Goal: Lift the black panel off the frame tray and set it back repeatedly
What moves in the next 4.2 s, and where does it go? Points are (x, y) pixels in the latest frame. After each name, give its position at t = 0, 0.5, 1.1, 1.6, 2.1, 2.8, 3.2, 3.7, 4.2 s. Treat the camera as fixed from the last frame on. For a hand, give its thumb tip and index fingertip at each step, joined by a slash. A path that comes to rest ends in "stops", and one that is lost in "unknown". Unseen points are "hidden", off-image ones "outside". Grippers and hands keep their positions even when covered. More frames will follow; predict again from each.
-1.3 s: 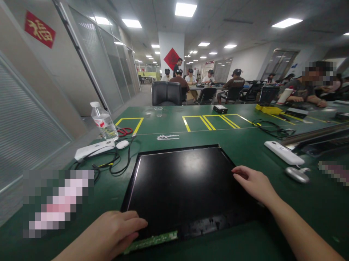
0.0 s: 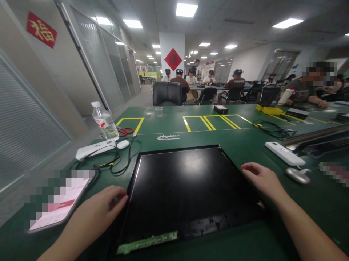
left hand: (127, 197)/(127, 200) (127, 199)/(125, 207) (124, 193)/(113, 203) (127, 187)/(112, 197) (126, 183)/(120, 191) (131, 188)/(127, 178) (131, 188)/(134, 182) (132, 189)/(135, 183) (128, 182)/(133, 178)
right hand: (244, 170)/(241, 170) (244, 177)/(239, 173) stops

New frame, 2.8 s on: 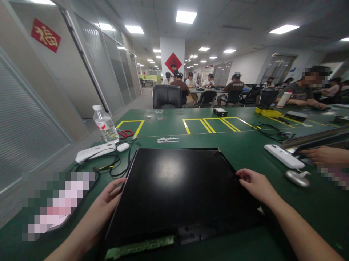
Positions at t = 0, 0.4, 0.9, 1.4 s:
left hand: (131, 191)/(127, 181) (131, 191)/(134, 185) (132, 192)/(134, 186) (128, 185)/(132, 181)

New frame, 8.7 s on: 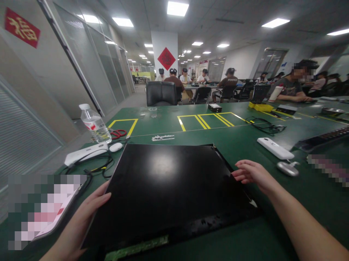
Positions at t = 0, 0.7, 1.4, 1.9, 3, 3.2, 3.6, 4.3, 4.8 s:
flat black panel: (171, 183) (173, 183) (174, 183) (175, 183) (177, 185) stops
right hand: (236, 166)/(237, 165) (235, 168)/(236, 169) (234, 171)/(233, 173) stops

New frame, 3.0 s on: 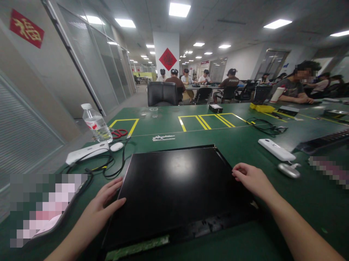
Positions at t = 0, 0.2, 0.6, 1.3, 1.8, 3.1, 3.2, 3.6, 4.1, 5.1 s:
left hand: (124, 194)/(127, 183) (126, 195)/(128, 183) (127, 197)/(128, 185) (127, 197)/(129, 186) (127, 211)/(135, 193) (111, 236)/(136, 227) (111, 237)/(136, 228) (114, 235)/(135, 224) (121, 200)/(112, 208) (115, 190)/(100, 206)

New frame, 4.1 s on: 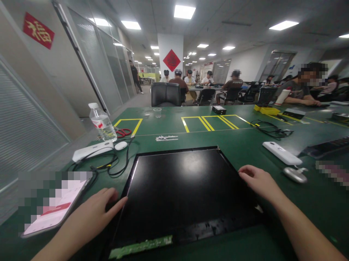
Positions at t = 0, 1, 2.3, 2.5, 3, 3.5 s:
left hand: (127, 198)/(118, 206) (122, 188)/(107, 203) (128, 190)/(126, 179) (127, 188)/(129, 179) (127, 186)/(130, 178) (122, 194)/(123, 175)

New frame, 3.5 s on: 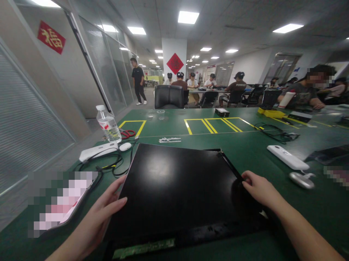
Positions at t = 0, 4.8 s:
flat black panel: (183, 184) (255, 151)
left hand: (129, 193)/(129, 175) (147, 218)/(155, 203)
right hand: (245, 182)/(242, 181) (276, 166)/(283, 165)

